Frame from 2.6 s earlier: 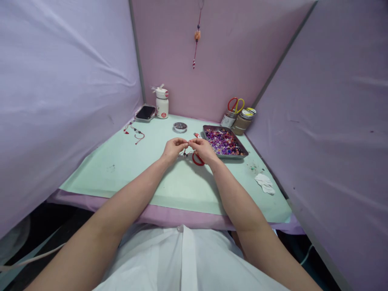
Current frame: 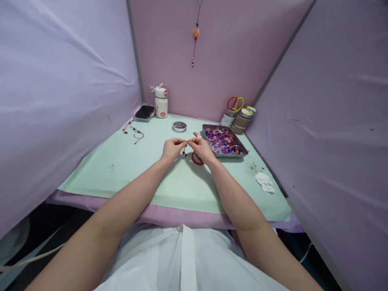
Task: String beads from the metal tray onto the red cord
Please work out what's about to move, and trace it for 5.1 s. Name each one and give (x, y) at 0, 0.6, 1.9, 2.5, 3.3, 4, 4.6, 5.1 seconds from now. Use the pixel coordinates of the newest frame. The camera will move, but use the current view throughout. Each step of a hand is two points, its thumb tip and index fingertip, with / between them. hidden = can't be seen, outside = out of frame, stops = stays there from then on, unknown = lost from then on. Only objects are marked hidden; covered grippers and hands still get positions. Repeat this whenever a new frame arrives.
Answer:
left hand: (188, 143)/(188, 143) (187, 141)/(186, 142) (185, 141)/(179, 135) (184, 140)/(183, 139) (186, 142)/(188, 142) stops

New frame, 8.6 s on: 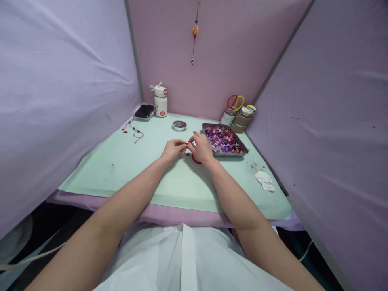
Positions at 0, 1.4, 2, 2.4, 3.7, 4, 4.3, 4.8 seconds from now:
red beaded cord: (186, 151) (181, 155) (180, 155) (193, 143) (125, 133) stops
left hand: (188, 146)/(187, 145) (182, 140)/(182, 134) (183, 139)/(183, 138) (193, 141)/(195, 144) unknown
right hand: (190, 142)/(189, 143) (194, 141)/(190, 139) (185, 152)/(185, 154) (198, 130)/(197, 133) (138, 108)/(135, 110) (153, 122)/(152, 124) (200, 117)/(199, 119) (202, 121)/(201, 122)

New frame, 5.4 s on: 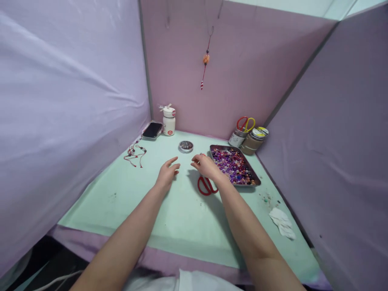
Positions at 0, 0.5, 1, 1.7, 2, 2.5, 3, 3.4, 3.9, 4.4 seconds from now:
left hand: (179, 164)/(178, 157) (174, 159)/(173, 156) (157, 157)/(157, 154) (157, 158)/(157, 154) (162, 160)/(161, 155) (168, 162)/(166, 157) (170, 162)/(169, 158) (171, 162)/(170, 158) (165, 159)/(163, 154) (154, 156)/(154, 149)
right hand: (192, 164)/(191, 163) (187, 176)/(183, 177) (189, 175)/(187, 177) (194, 145)/(194, 143) (194, 135)/(195, 134) (191, 130)/(189, 132) (192, 119)/(194, 123) (191, 126)/(193, 129) (196, 148)/(195, 144) (205, 159)/(203, 160)

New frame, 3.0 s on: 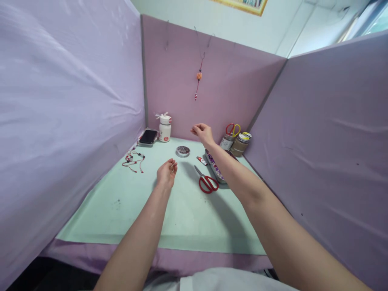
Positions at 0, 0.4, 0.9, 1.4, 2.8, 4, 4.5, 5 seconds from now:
left hand: (173, 164)/(172, 160) (174, 164)/(173, 160) (170, 161)/(167, 156) (160, 159)/(158, 152) (149, 153)/(152, 145) (195, 170)/(197, 172) (201, 186)/(202, 191) (200, 185)/(202, 190)
right hand: (193, 125)/(194, 128) (192, 130)/(193, 133) (194, 151)/(193, 148) (203, 161)/(201, 162) (184, 163)/(185, 165) (177, 144)/(175, 144) (173, 150)/(173, 152) (173, 151)/(174, 153)

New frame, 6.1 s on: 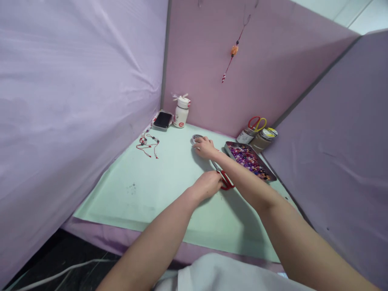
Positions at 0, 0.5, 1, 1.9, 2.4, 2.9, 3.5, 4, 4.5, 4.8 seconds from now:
right hand: (197, 149)/(193, 148) (199, 156)/(197, 154) (200, 156)/(198, 156) (201, 155)/(199, 155) (201, 155)/(199, 155) (201, 155)/(199, 155) (199, 153)/(199, 150) (233, 153)/(227, 150) (221, 163)/(216, 158) (218, 161)/(213, 160)

